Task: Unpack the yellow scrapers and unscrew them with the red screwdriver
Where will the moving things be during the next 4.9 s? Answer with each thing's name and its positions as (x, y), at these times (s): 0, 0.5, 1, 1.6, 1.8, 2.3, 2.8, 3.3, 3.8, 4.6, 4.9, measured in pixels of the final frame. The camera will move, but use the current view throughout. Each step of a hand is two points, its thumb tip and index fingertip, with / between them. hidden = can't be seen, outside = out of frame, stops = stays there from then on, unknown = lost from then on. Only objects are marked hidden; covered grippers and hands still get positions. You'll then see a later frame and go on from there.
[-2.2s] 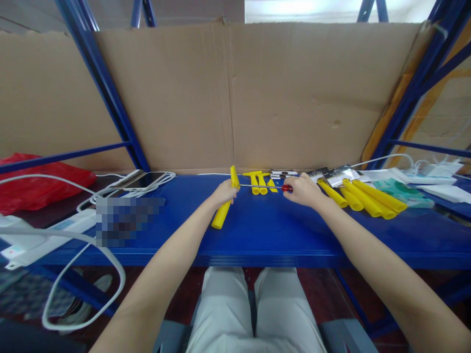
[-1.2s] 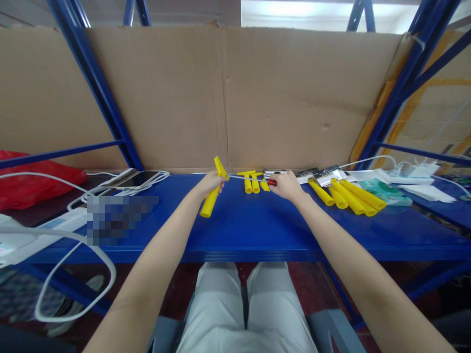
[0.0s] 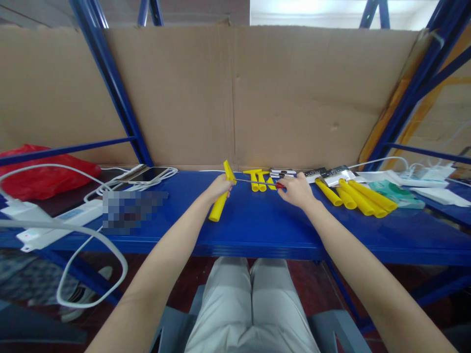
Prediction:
right hand: (279, 187)/(279, 186) (280, 186)/(278, 184) (279, 185)/(276, 181) (282, 188)/(283, 187) (280, 189)/(282, 189) (282, 188)/(283, 188) (283, 191)/(283, 189) (282, 192)/(282, 192) (282, 195)/(283, 194) (283, 193)/(282, 191) (284, 193)/(284, 190)

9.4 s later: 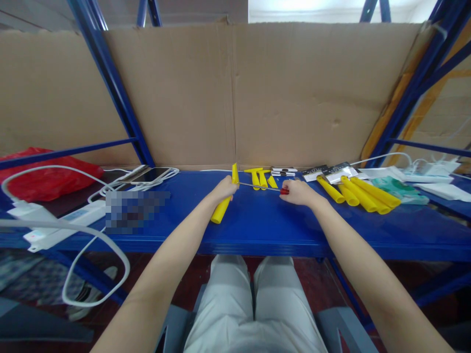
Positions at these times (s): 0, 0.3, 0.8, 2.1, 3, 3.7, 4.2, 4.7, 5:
right hand: (282, 195)/(285, 195) (284, 195)/(286, 193) (284, 194)/(286, 193) (284, 197)/(285, 194) (288, 195)/(288, 195) (286, 201)/(288, 200) (257, 196)/(257, 195) (245, 199)/(245, 199) (248, 206)/(249, 207)

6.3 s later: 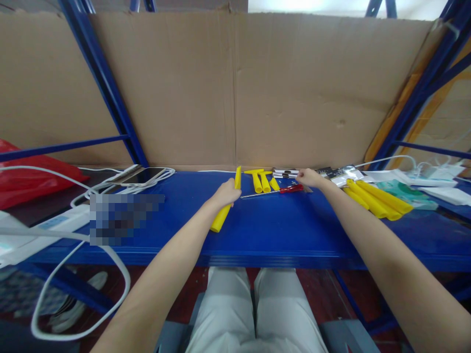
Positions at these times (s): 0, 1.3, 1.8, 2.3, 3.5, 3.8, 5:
left hand: (240, 192)/(238, 188) (237, 191)/(233, 178) (239, 191)/(234, 179) (236, 193)/(234, 180) (237, 193)/(235, 181) stops
right hand: (298, 179)/(297, 182) (283, 190)/(284, 189) (283, 190)/(284, 190) (286, 190)/(285, 190) (286, 190)/(285, 191) (287, 189)/(287, 190) (285, 193)/(286, 191)

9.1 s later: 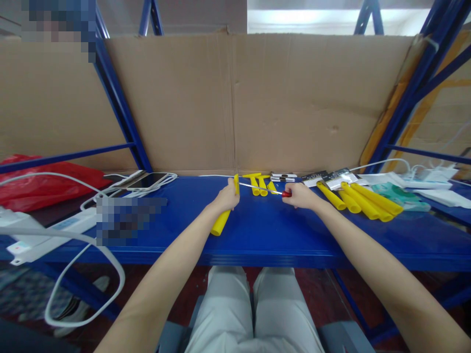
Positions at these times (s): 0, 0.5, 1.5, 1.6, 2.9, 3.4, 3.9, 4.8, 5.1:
red-handled screwdriver: (276, 192) (275, 192) (271, 207) stops
left hand: (237, 196)/(236, 185) (239, 192)/(236, 185) (239, 189)/(237, 182) (239, 188)/(237, 181) (242, 187)/(240, 180) (243, 187)/(240, 180) (252, 189)/(248, 182) stops
right hand: (285, 198)/(288, 197) (285, 197)/(288, 196) (256, 194)/(252, 190) (251, 192)/(246, 187) (304, 188)/(301, 185) (304, 190)/(302, 191) (258, 186)/(257, 186) (255, 189)/(260, 190) (253, 190)/(259, 190)

